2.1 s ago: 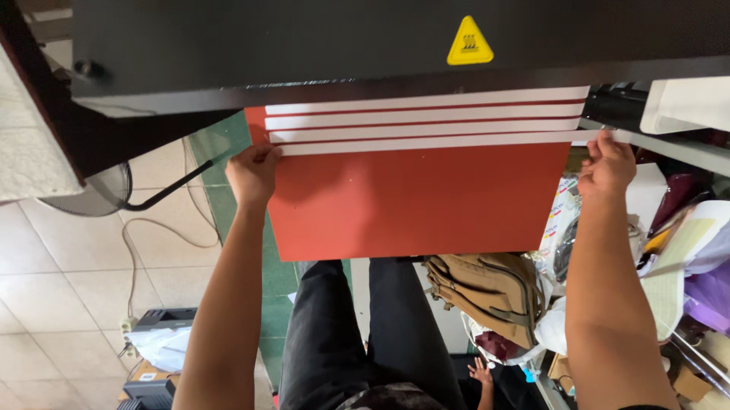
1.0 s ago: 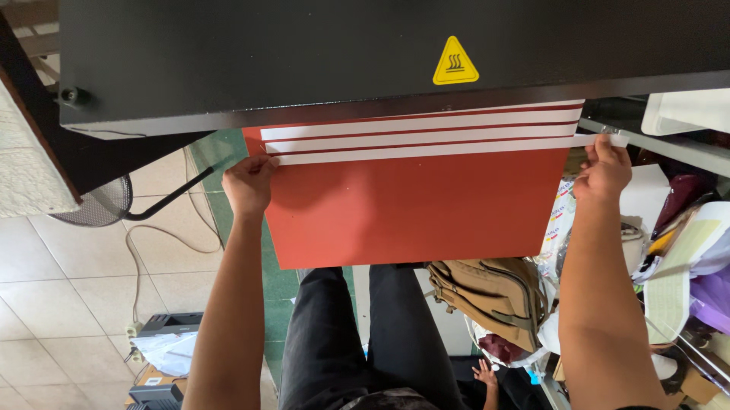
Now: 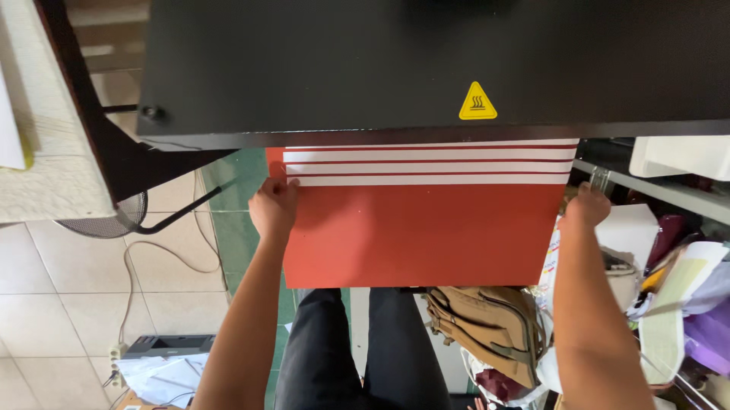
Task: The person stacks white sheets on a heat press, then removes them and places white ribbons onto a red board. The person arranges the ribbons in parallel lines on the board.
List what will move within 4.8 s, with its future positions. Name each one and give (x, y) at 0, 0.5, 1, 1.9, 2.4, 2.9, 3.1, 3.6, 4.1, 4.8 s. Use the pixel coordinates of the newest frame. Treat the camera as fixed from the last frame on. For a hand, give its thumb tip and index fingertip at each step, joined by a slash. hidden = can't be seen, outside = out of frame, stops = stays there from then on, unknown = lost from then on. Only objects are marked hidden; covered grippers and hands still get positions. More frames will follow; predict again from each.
white ribbon: hidden hidden hidden hidden outside outside (498, 327) (463, 215) (457, 196) (455, 191)
left hand: (297, 177)/(285, 188) (219, 225)/(217, 225) outside unknown
right hand: (591, 171)/(592, 180) (439, 222)/(453, 207) (245, 219)/(250, 199) outside/(2, 225) unknown

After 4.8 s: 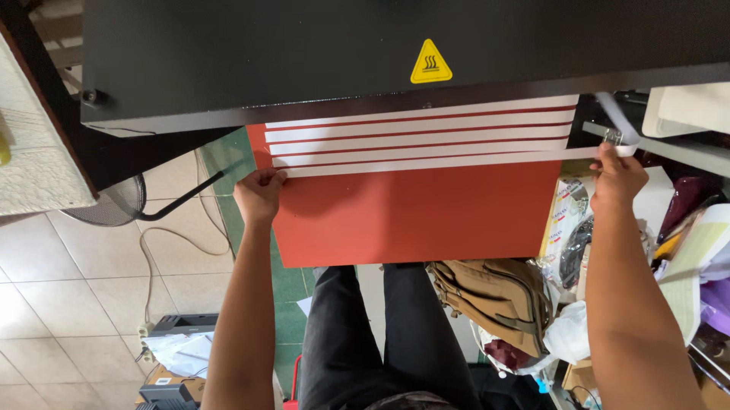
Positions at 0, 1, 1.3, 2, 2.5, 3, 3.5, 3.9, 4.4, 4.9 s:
white ribbon: (445, 162) (423, 155) stops
white ribbon: hidden hidden hidden hidden outside outside hidden outside (477, 198) (441, 173)
left hand: (283, 173)/(275, 173) (176, 206)/(174, 204) outside outside outside outside outside outside (286, 194)/(285, 193) (292, 180)/(285, 180)
right hand: (603, 134)/(601, 143) (407, 191)/(419, 168) (197, 187)/(199, 165) (101, 216)/(115, 187) (150, 218)/(173, 187) (165, 219)/(187, 189) outside unknown

